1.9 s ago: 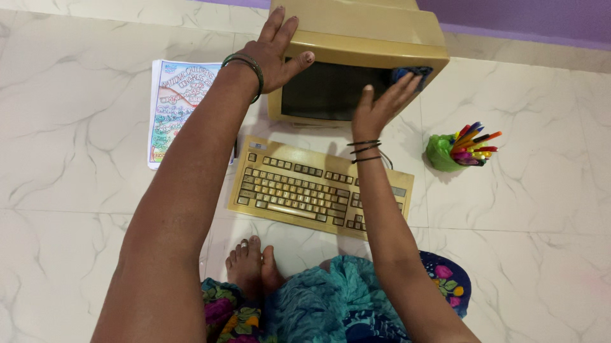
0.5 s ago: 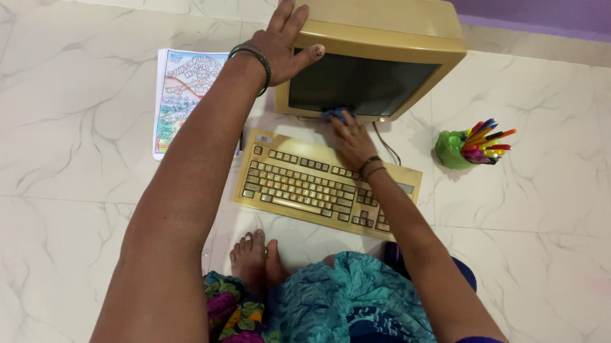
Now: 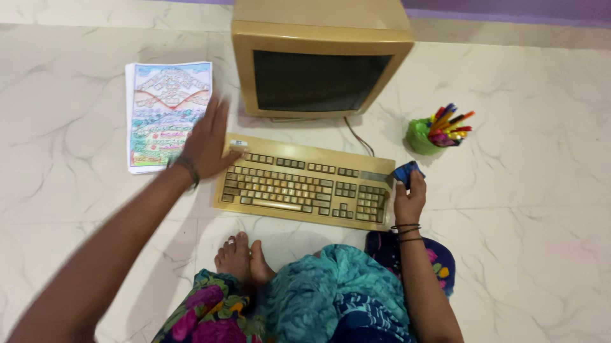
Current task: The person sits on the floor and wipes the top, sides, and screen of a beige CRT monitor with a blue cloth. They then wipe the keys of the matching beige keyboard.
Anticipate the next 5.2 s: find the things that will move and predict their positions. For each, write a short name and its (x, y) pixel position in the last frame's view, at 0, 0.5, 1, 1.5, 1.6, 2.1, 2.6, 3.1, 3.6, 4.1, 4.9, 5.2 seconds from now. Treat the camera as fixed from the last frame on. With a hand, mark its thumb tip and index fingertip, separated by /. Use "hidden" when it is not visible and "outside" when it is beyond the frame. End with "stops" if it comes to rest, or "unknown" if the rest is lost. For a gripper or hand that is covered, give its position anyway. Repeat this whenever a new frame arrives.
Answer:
blue cloth: (407, 172) (390, 194) (385, 153) (385, 168) (381, 167) (352, 180) (398, 173) (396, 165) (395, 172) (395, 160) (347, 161) (335, 169)
beige keyboard: (305, 185) (305, 184) (303, 173) (308, 155) stops
left hand: (241, 156)/(222, 104) (246, 218)/(217, 193) (252, 214)/(218, 189) (267, 225)/(238, 194) (265, 224)/(237, 194) (254, 220)/(232, 189) (256, 219)/(229, 189) (256, 220)/(228, 188) (257, 217)/(225, 186) (257, 212)/(225, 181) (255, 212)/(235, 186) (254, 211)/(234, 185)
right hand: (398, 183)/(411, 170) (387, 198)/(384, 192) (379, 161)/(383, 147) (384, 178)/(386, 167) (380, 179)/(382, 168) (352, 191)/(350, 181) (400, 179)/(402, 173) (393, 173)/(398, 161) (393, 181)/(398, 174) (395, 170)/(397, 158) (351, 177)/(344, 166) (345, 181)/(338, 171)

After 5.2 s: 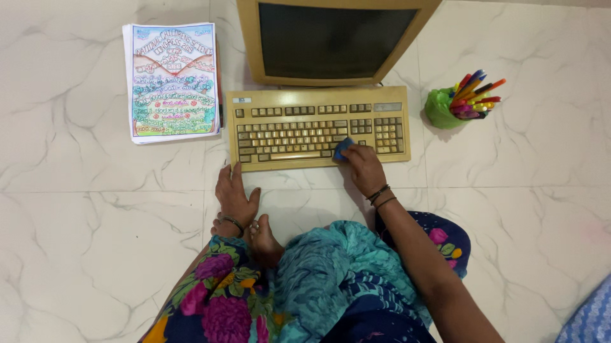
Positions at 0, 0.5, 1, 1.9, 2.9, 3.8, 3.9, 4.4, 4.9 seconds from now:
blue cloth: (343, 149) (306, 143) (246, 150) (305, 119) (394, 108) (244, 101) (246, 100) (359, 92) (391, 112)
left hand: (258, 191)/(237, 163) (260, 193)/(237, 162) (264, 194)/(238, 165) (267, 192)/(243, 164) (265, 194)/(242, 164) (266, 199)/(247, 168) stops
right hand: (353, 161)/(346, 151) (305, 159)/(302, 148) (258, 175)/(246, 163) (306, 137)/(298, 127) (394, 115)/(392, 105) (240, 131)/(231, 109) (240, 130)/(235, 109) (343, 114)/(349, 94) (381, 130)/(378, 117)

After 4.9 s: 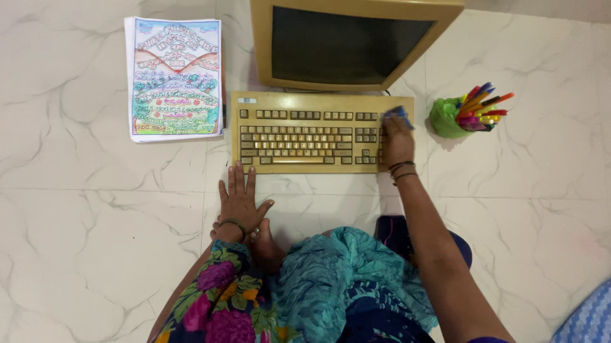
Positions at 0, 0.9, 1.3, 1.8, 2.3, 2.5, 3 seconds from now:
blue cloth: (398, 116) (400, 158) (392, 133) (385, 159) (360, 147) (366, 155) (373, 143)
right hand: (387, 134)/(385, 121) (398, 164)/(398, 158) (398, 147)/(394, 131) (385, 171)/(379, 161) (355, 165)/(354, 154) (364, 166)/(363, 157) (373, 158)/(370, 146)

